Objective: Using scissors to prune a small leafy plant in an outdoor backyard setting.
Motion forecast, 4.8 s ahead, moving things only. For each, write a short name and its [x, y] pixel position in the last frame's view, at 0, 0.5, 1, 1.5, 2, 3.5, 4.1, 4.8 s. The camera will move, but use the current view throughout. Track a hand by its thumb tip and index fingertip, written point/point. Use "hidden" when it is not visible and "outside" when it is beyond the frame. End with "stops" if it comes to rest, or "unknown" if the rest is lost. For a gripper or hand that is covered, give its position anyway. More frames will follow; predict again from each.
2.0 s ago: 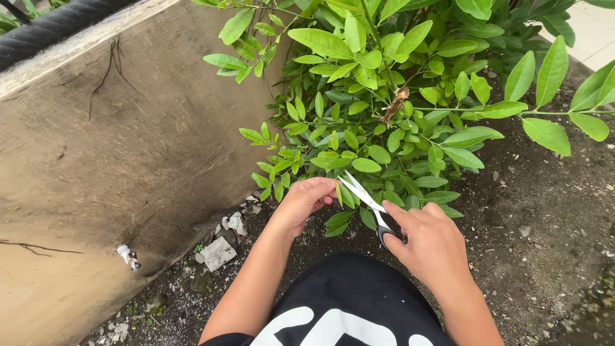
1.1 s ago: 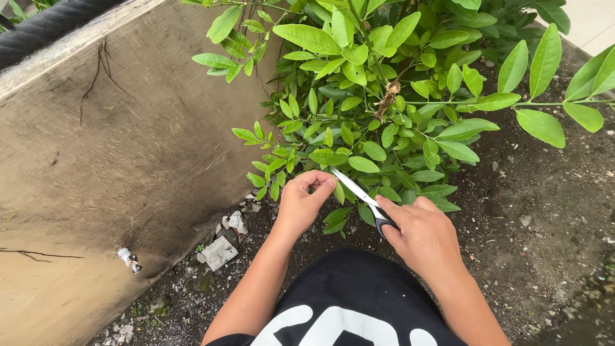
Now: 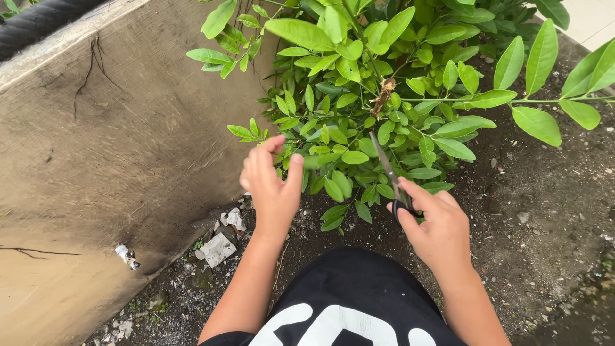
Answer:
black-handled scissors: [393, 180] [393, 189] [380, 175] [377, 169] [377, 168] [385, 175] [380, 171] [385, 156]
left hand: [298, 157]/[282, 140] [372, 121]/[363, 129] [357, 122]/[350, 130] [353, 128]/[346, 135] [354, 129]/[347, 137] [330, 124]/[326, 124] [347, 125]/[351, 112] [346, 130]/[350, 125]
right hand: [396, 210]/[405, 179] [388, 218]/[386, 196] [384, 194]/[370, 185] [384, 187]/[370, 179] [383, 186]/[370, 179] [386, 198]/[376, 187] [379, 192]/[373, 181] [379, 173]/[377, 168]

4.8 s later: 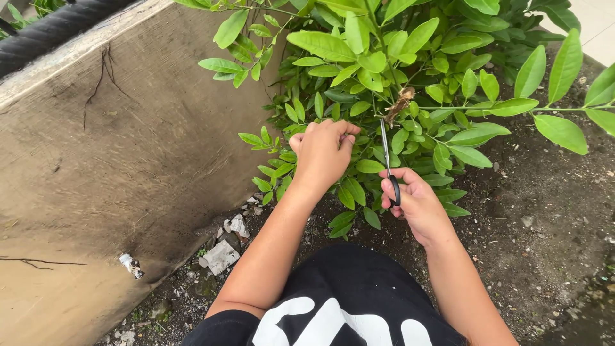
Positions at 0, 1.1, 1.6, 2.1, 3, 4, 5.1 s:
black-handled scissors: [389, 165] [379, 176] [385, 209] [435, 254] [381, 279] [355, 217] [369, 219]
left hand: [351, 139]/[356, 134] [352, 150]/[354, 144] [345, 156]/[348, 145] [370, 263]/[365, 260] [323, 192]/[323, 187] [317, 175]/[317, 173] [330, 152]/[329, 147]
right hand: [383, 182]/[381, 177] [373, 191]/[374, 185] [380, 231]/[378, 217] [427, 274]/[423, 258] [378, 299]/[377, 283] [345, 212]/[347, 212] [362, 219]/[361, 213]

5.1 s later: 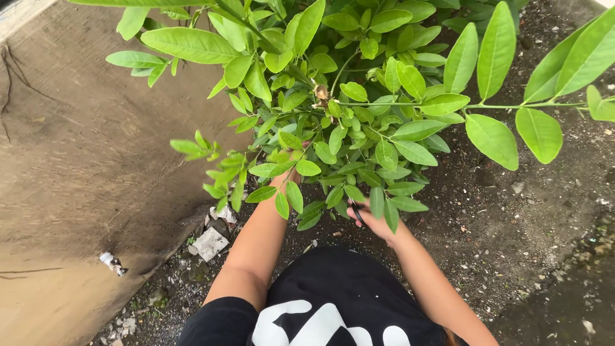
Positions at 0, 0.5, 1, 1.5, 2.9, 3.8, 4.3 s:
black-handled scissors: [356, 210] hidden hidden hidden [321, 216] [301, 184] [301, 187]
left hand: [310, 138]/[309, 133] [307, 142]/[305, 137] [307, 144]/[309, 146] [309, 154]/[311, 158] [228, 137]/[233, 139] [269, 143]/[254, 138] [268, 149]/[253, 144]
right hand: [347, 211]/[347, 203] [344, 178]/[341, 175] [344, 178]/[341, 178] [349, 183]/[346, 186] [338, 238]/[320, 217] [302, 202]/[295, 192] [304, 206]/[296, 196]

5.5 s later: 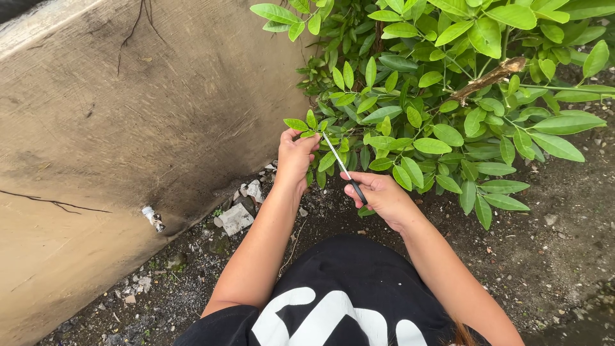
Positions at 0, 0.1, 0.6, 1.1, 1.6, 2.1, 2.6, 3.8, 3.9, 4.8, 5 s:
black-handled scissors: [346, 172] [346, 172] [349, 179] [354, 190] [368, 199] [377, 214] [380, 221] [403, 233] [417, 234] [589, 279] [604, 273]
left hand: [318, 135]/[305, 129] [317, 135]/[304, 128] [285, 132]/[281, 128] [301, 143]/[308, 149] [293, 151]/[305, 157] [340, 142]/[339, 138] [350, 158]/[348, 154] [368, 200]/[372, 202] [381, 196]/[388, 198] [534, 219]/[536, 210] outside
right hand: [346, 189]/[339, 176] [345, 189]/[340, 177] [347, 199]/[341, 186] [353, 209]/[347, 198] [363, 214]/[361, 206] [371, 229]/[368, 219] [374, 237]/[371, 227] [394, 250]/[392, 236] [409, 253]/[407, 235] [583, 308]/[565, 278] [600, 302]/[578, 271]

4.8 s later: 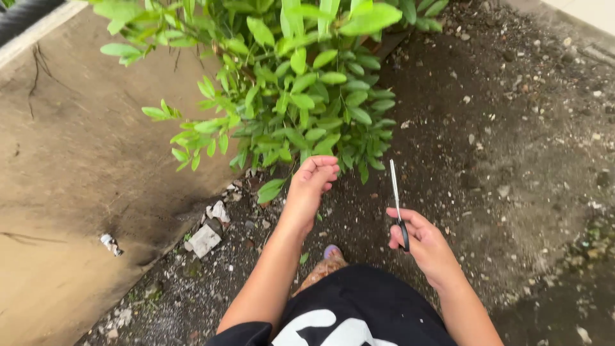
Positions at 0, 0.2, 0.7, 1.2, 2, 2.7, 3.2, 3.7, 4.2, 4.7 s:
black-handled scissors: [398, 209] [407, 202] [397, 135] [368, 90] [363, 57] [361, 55] [358, 63] [351, 73] [347, 71] [345, 73]
left hand: [329, 168]/[335, 161] [348, 149]/[347, 138] [309, 81]/[302, 68] [307, 62]/[292, 44] [309, 39]/[303, 45] [317, 46]/[297, 40] [311, 49]/[302, 48] [314, 51]/[304, 53] stops
right hand: [393, 231]/[388, 214] [402, 224]/[397, 206] [396, 149]/[388, 134] [380, 96]/[372, 97] [377, 61]/[361, 67] [376, 61]/[356, 65] [371, 69]/[352, 75] [368, 83]/[348, 84] stops

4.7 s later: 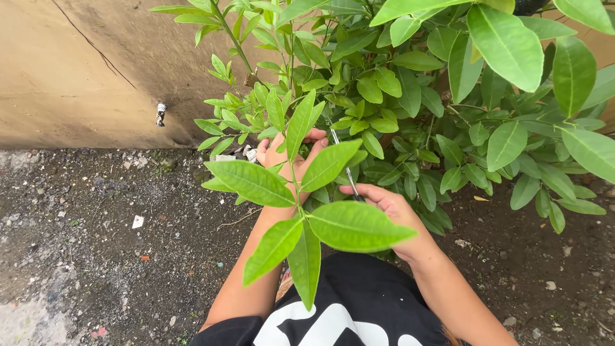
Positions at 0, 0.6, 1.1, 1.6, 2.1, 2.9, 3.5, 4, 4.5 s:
black-handled scissors: [351, 181] [359, 190] [376, 194] [376, 194] [368, 186] [376, 188] [373, 186] [386, 197] [358, 224]
left hand: [328, 143]/[321, 136] [331, 146]/[322, 130] [340, 133]/[331, 115] [343, 136]/[340, 118] [340, 130]/[338, 127] [343, 140]/[340, 137] [335, 147]/[331, 140] [296, 182]/[293, 173] [269, 204]/[262, 194]
right hand: [354, 211]/[343, 189] [365, 219]/[350, 200] [379, 224]/[366, 202] [378, 223]/[366, 200] [378, 217]/[359, 190] [371, 203]/[364, 183] [379, 212]/[366, 189] [383, 219]/[376, 196] [358, 245]/[350, 219]

